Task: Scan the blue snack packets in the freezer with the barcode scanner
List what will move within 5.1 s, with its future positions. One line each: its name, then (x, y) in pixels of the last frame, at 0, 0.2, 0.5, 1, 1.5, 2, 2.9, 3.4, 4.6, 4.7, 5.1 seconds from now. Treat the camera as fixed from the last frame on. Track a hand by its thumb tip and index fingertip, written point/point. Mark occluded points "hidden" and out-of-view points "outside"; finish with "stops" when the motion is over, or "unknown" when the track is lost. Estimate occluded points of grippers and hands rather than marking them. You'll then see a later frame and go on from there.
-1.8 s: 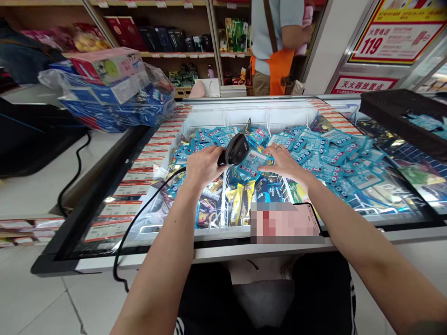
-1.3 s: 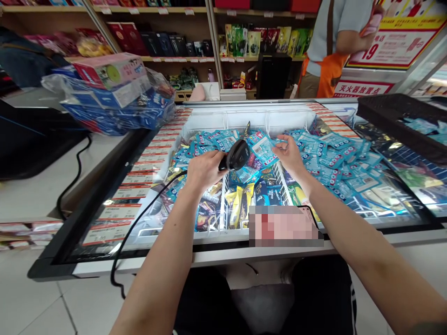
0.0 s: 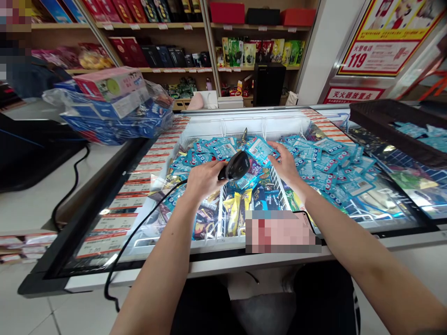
black barcode scanner: (235, 167) (236, 167) (237, 167) (234, 165) (227, 161) (218, 157) (190, 156) (194, 158) (222, 159) (227, 158) (237, 157)
blue snack packet: hidden hidden hidden hidden hidden hidden (218, 150) (218, 150) (262, 149) stops
left hand: (227, 178)/(227, 166) (227, 178)/(228, 166) (227, 178)/(228, 166) (225, 176)/(225, 165) (220, 173)/(218, 165) (214, 170)/(210, 162) (186, 170)/(180, 161) (188, 172)/(184, 163) (214, 170)/(213, 161) (218, 168)/(218, 159) (230, 167)/(228, 159)
right hand: (270, 155)/(268, 144) (270, 155)/(268, 144) (269, 156)/(267, 144) (272, 155)/(269, 143) (260, 168)/(257, 166) (276, 158)/(270, 159) (257, 163)/(251, 161) (224, 167)/(222, 158) (267, 155)/(269, 141) (270, 153)/(271, 140) (274, 150)/(273, 142)

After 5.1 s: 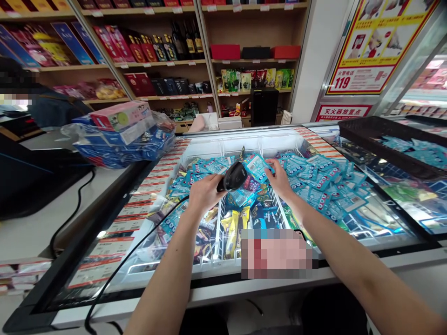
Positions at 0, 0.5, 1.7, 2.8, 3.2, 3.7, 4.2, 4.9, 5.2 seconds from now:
black barcode scanner: (233, 178) (234, 182) (225, 178) (194, 175) (195, 176) (193, 177) (195, 178) (215, 183) (220, 185)
blue snack packet: (259, 168) (259, 169) (269, 166) hidden hidden hidden hidden hidden hidden
blue snack packet: hidden hidden hidden (217, 169) (217, 169) (217, 169) (222, 176) (262, 173) (262, 173)
left hand: (226, 188)/(224, 180) (226, 193)/(227, 183) (219, 189)/(217, 182) (191, 189)/(185, 182) (191, 189)/(185, 181) (190, 190)/(184, 182) (190, 191)/(185, 184) (206, 194)/(205, 185) (210, 197)/(211, 187)
right hand: (268, 169)/(267, 162) (269, 168)/(265, 162) (268, 169)/(271, 165) (257, 179)/(254, 174) (248, 190)/(236, 185) (224, 196)/(227, 180) (219, 196)/(218, 183) (269, 174)/(274, 177) (271, 170)/(272, 172)

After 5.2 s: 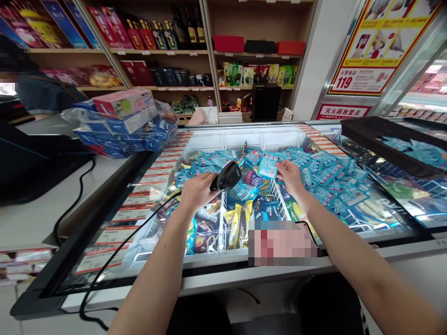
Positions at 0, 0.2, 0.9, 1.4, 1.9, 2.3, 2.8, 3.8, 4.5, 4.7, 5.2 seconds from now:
black barcode scanner: (227, 177) (232, 180) (248, 191) (249, 191) (243, 187) (229, 179) (206, 177) (171, 174) (182, 177) (192, 177) (203, 176)
bunch of blue snack packets: hidden hidden (213, 162) (213, 162) (213, 162) (213, 162) (213, 162) (201, 166) (210, 183) (223, 191) (236, 187)
left hand: (218, 187)/(218, 178) (221, 190)/(223, 180) (236, 198)/(240, 188) (239, 198)/(241, 188) (233, 195)/(235, 187) (219, 190)/(221, 180) (198, 190)/(197, 179) (168, 187)/(162, 181) (178, 191)/(173, 179) (185, 191)/(182, 181) (194, 190)/(193, 180)
right hand: (278, 163)/(278, 166) (278, 163)/(278, 165) (277, 164)/(277, 167) (276, 164)/(277, 167) (280, 164)/(277, 157) (271, 173)/(280, 162) (268, 177)/(270, 166) (205, 166)/(207, 153) (200, 184)/(205, 169) (209, 187)/(216, 173) (248, 184)/(247, 169)

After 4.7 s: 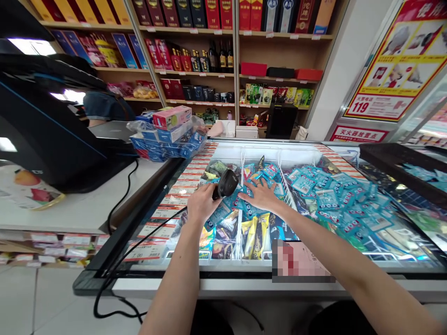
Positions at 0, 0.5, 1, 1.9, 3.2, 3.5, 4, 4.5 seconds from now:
black barcode scanner: (226, 184) (236, 184) (246, 182) (269, 185) (274, 189) (269, 186) (263, 183) (259, 182)
bunch of blue snack packets: (251, 200) (260, 197) (260, 197) hidden hidden hidden hidden hidden
blue snack packet: hidden (276, 186) (274, 187) (307, 172) (303, 173) (316, 173) (332, 178) hidden
left hand: (219, 196)/(217, 187) (228, 196)/(227, 187) (239, 194)/(237, 184) (261, 193)/(261, 184) (265, 197)/(265, 189) (261, 195)/(261, 187) (255, 192)/(254, 184) (253, 191)/(252, 183)
right hand: (241, 194)/(244, 182) (273, 196)/(271, 182) (279, 180)/(284, 181) (316, 174)/(321, 178) (309, 177)/(312, 178) (320, 176)/(321, 173) (333, 177)/(340, 172) (294, 193)/(286, 185)

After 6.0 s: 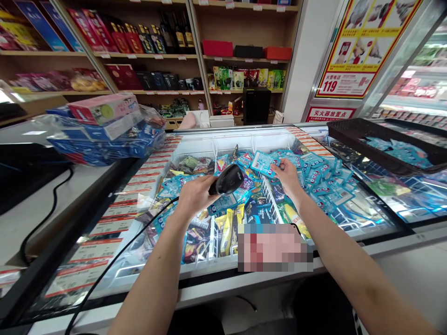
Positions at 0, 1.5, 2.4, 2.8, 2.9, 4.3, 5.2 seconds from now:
black barcode scanner: (228, 181) (230, 181) (223, 178) (219, 175) (214, 176) (219, 182) (234, 187)
blue snack packet: (264, 165) (269, 163) (292, 160) (292, 158) (292, 158) hidden hidden
left hand: (218, 191)/(218, 181) (220, 192)/(220, 184) (217, 190)/(216, 180) (213, 187)/(211, 177) (210, 187)/(206, 177) (211, 194)/(210, 183) (224, 197)/(225, 189)
right hand: (272, 165)/(275, 164) (277, 163)/(284, 152) (291, 164)/(293, 156) (274, 169)/(274, 163) (261, 180)/(255, 172) (253, 183)/(256, 167) (254, 178)/(259, 167)

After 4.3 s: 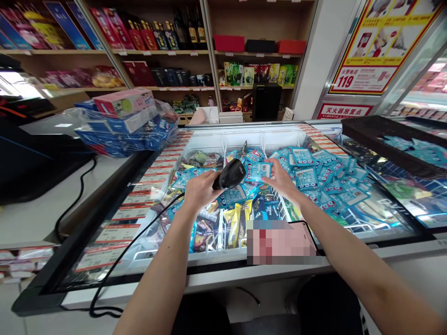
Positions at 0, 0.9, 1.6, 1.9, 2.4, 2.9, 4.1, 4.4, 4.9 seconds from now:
black barcode scanner: (230, 176) (245, 181) (233, 175) (230, 173) (221, 170) (220, 170) (236, 176) (241, 179) (245, 182)
blue snack packet: (259, 171) (262, 167) (278, 163) (301, 156) stops
blue snack packet: hidden hidden (236, 194) (236, 194) (236, 194) (236, 194) (265, 168) stops
left hand: (222, 187)/(221, 176) (234, 190)/(236, 183) (225, 187)/(224, 178) (222, 185)/(221, 175) (215, 182)/(212, 173) (215, 183)/(211, 173) (227, 187)/(227, 179) (230, 190)/(233, 181) (233, 191)/(236, 184)
right hand: (263, 178)/(266, 162) (264, 173)/(269, 162) (286, 162)/(286, 153) (300, 162)/(296, 157) (276, 171)/(277, 166) (257, 199)/(252, 197) (268, 172)/(274, 166) stops

